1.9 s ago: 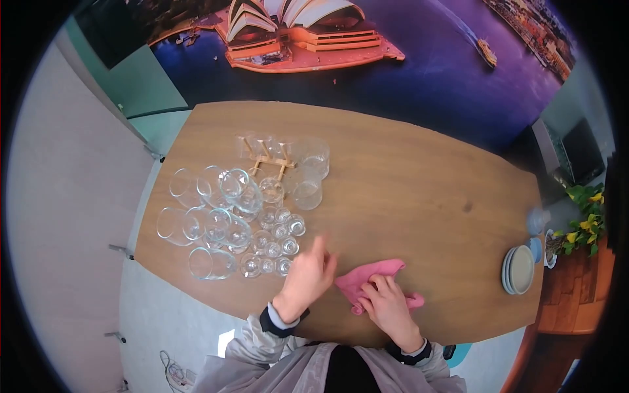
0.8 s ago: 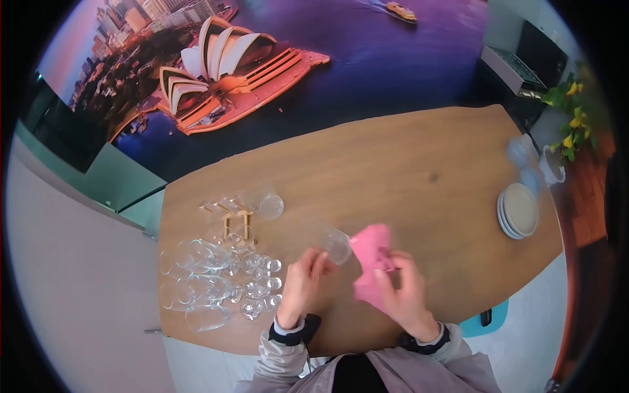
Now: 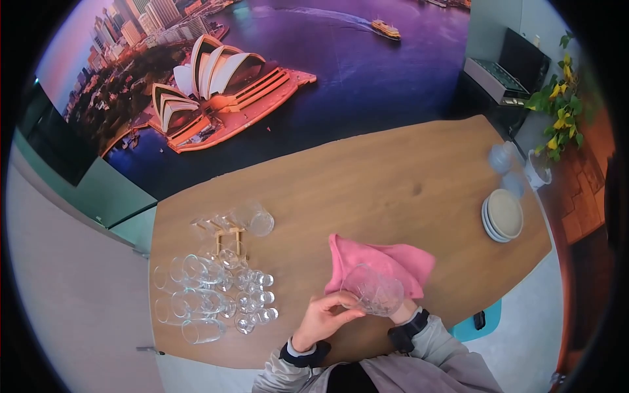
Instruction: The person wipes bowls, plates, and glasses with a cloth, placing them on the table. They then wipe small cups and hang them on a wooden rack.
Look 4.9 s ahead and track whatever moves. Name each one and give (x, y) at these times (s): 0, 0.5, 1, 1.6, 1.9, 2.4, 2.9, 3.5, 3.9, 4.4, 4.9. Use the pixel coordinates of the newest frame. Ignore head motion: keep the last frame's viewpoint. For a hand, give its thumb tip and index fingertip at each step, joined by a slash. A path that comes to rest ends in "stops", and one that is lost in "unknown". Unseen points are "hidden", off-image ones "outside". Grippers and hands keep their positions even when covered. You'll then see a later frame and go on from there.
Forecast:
pink cloth: (381, 262) (381, 278) (364, 265) (380, 261) (376, 272) (367, 293) (371, 288) (363, 283) (362, 309) (366, 287) (373, 306)
patterned glass tumbler: (372, 290) (355, 275) (360, 292) (352, 290) (341, 283) (331, 299) (330, 296) (329, 296) (322, 309) (324, 296) (330, 290)
left hand: (360, 314)/(358, 306) (359, 302)/(349, 293) (363, 317)/(354, 308) (364, 306)/(345, 272) (344, 297)/(330, 268) (343, 317)/(335, 280) (339, 307)/(333, 281) (323, 289)/(334, 286) (317, 291)/(332, 292) (333, 309)/(325, 282) (334, 312)/(307, 280)
right hand: (381, 271)/(363, 268) (379, 271)/(359, 267) (380, 260)/(363, 262) (393, 259)/(378, 254) (362, 290)/(356, 276) (349, 309)/(348, 306) (352, 300)/(347, 294) (344, 300)/(340, 295) (339, 330)/(329, 308) (352, 312)/(339, 298) (371, 321)/(370, 279)

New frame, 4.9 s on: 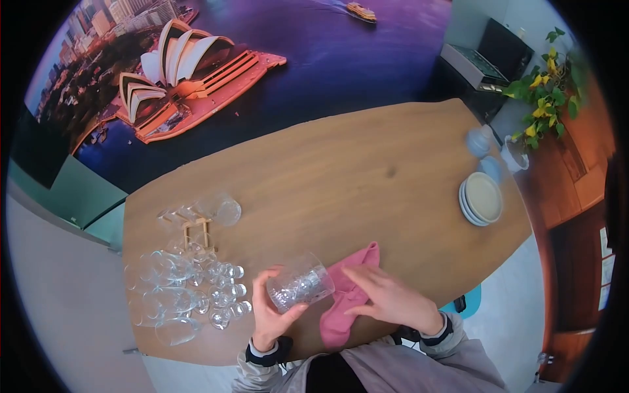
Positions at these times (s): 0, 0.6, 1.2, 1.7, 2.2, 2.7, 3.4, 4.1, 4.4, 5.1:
pink cloth: (346, 293) (346, 293) (346, 293) (346, 293) (346, 293) (346, 293) (346, 293) (313, 265) (330, 289) (358, 273)
patterned glass tumbler: (300, 284) (381, 243) (445, 177) (440, 181) stops
patterned glass tumbler: (222, 208) (222, 208) (222, 208) (222, 208) (220, 207) (307, 246) (308, 272) (312, 286) (315, 293) (317, 268)
left hand: (307, 306)/(277, 272) (339, 302)/(313, 262) (322, 297)/(315, 281) (297, 285)/(288, 272) (242, 220)/(220, 206) (301, 260)/(300, 254) (313, 298)/(293, 267) (318, 302)/(306, 273) (315, 315)/(310, 278) (312, 299)/(292, 265)
right hand: (348, 314)/(344, 268) (377, 260)/(390, 213) (440, 179)/(458, 157) (374, 230)/(376, 212) (329, 279)/(326, 264) (315, 275)/(319, 229) (315, 291)/(325, 247) (319, 284)/(312, 272) (318, 259)/(307, 270) (364, 247)/(352, 244)

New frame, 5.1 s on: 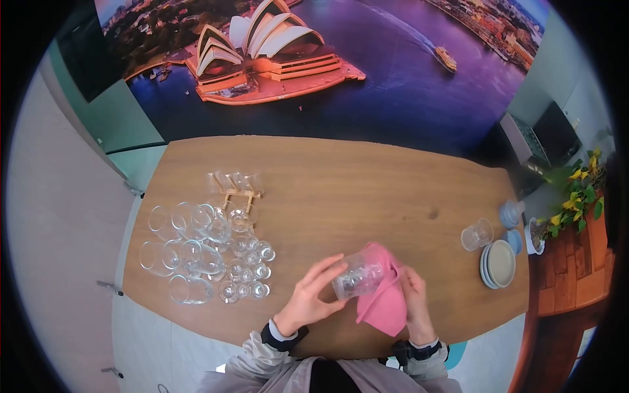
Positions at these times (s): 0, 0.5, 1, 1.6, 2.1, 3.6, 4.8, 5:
pink cloth: (383, 293) (365, 300) (360, 304) (362, 301) (359, 298) (372, 303) (364, 308) (364, 308)
patterned glass tumbler: (358, 275) (361, 292) (355, 295) (356, 293) (355, 293) (346, 295) (398, 280) (445, 243)
left hand: (346, 301)/(346, 264) (350, 311)/(353, 271) (348, 293)/(352, 284) (349, 290)/(353, 281) (344, 290)/(349, 275) (343, 312)/(347, 274) (367, 310)/(359, 270) (360, 307)/(354, 275)
right hand: (402, 270)/(391, 265) (360, 314)/(359, 299) (357, 313)/(359, 299) (365, 300)/(363, 294) (362, 296)/(359, 292) (387, 297)/(382, 296) (388, 293)/(409, 259) (436, 248)/(456, 228)

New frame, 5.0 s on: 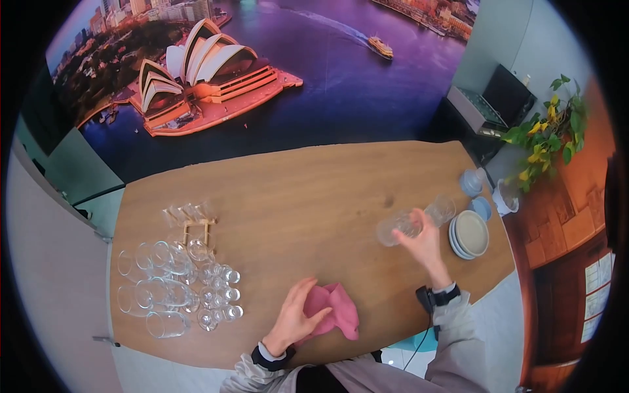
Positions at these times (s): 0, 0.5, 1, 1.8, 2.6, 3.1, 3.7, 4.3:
pink cloth: (333, 309) (333, 309) (333, 309) (312, 313) (311, 305) (312, 325) (307, 303) (318, 307)
patterned glass tumbler: (399, 229) (414, 216) stops
small shot glass: (231, 312) (231, 312) (231, 312) (231, 312) (264, 313) (300, 302) (299, 304) (298, 296)
left hand: (329, 309)/(315, 280) (323, 307)/(314, 284) (321, 308)/(315, 286) (270, 304)/(262, 291) (266, 318)/(251, 303) (301, 310)/(291, 289) (305, 309)/(295, 286) (310, 306)/(297, 286)
right hand: (393, 236)/(412, 211) (409, 217)/(425, 201) (415, 216)/(427, 202) (335, 305)/(339, 285) (319, 299)/(318, 292) (315, 294)/(306, 294) (309, 313)/(310, 288) (319, 299)/(315, 295)

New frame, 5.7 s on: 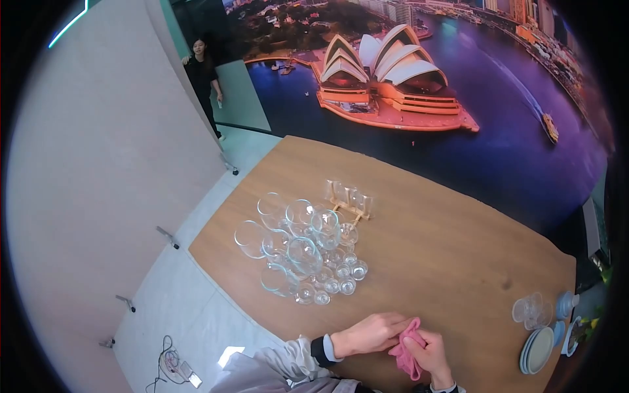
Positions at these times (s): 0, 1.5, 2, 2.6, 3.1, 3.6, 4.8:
pink cloth: (408, 350) (412, 349) (412, 341) (425, 343) (425, 343) (425, 343) (426, 330)
small shot glass: hidden (410, 331) (419, 327) (428, 329) (521, 332) (525, 336) (525, 326)
small shot glass: (347, 286) (347, 286) (347, 286) (347, 286) (347, 286) (347, 286) (373, 309)
left hand: (399, 341)/(415, 322) (408, 326)/(411, 330) (410, 325)/(412, 321) (403, 341)/(412, 324) (413, 342)/(419, 329) (402, 332)/(407, 325) (376, 315)/(372, 296)
right hand: (407, 339)/(401, 339) (412, 347)/(412, 335) (422, 327)/(419, 319) (415, 347)/(429, 323) (516, 335)/(528, 328) (525, 336)/(536, 331) (421, 341)/(435, 327)

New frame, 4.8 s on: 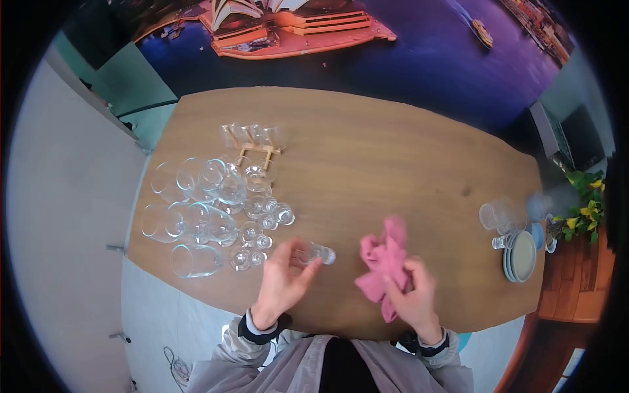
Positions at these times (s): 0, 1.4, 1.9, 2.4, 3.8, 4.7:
pink cloth: (384, 265) (372, 272) (381, 290) (383, 288) (383, 278) (376, 269)
small shot glass: (314, 254) hidden (354, 274) (371, 273) (375, 269) hidden
left hand: (317, 264)/(305, 243) (363, 287)/(370, 256) (363, 284)/(363, 260) (370, 288)/(377, 267) (357, 285)/(376, 267) (358, 284)/(373, 266)
right hand: (381, 281)/(393, 261) (359, 294)/(367, 271) (383, 281)/(386, 253) (381, 290)/(382, 266) (381, 286)/(388, 267) (380, 265)/(381, 251)

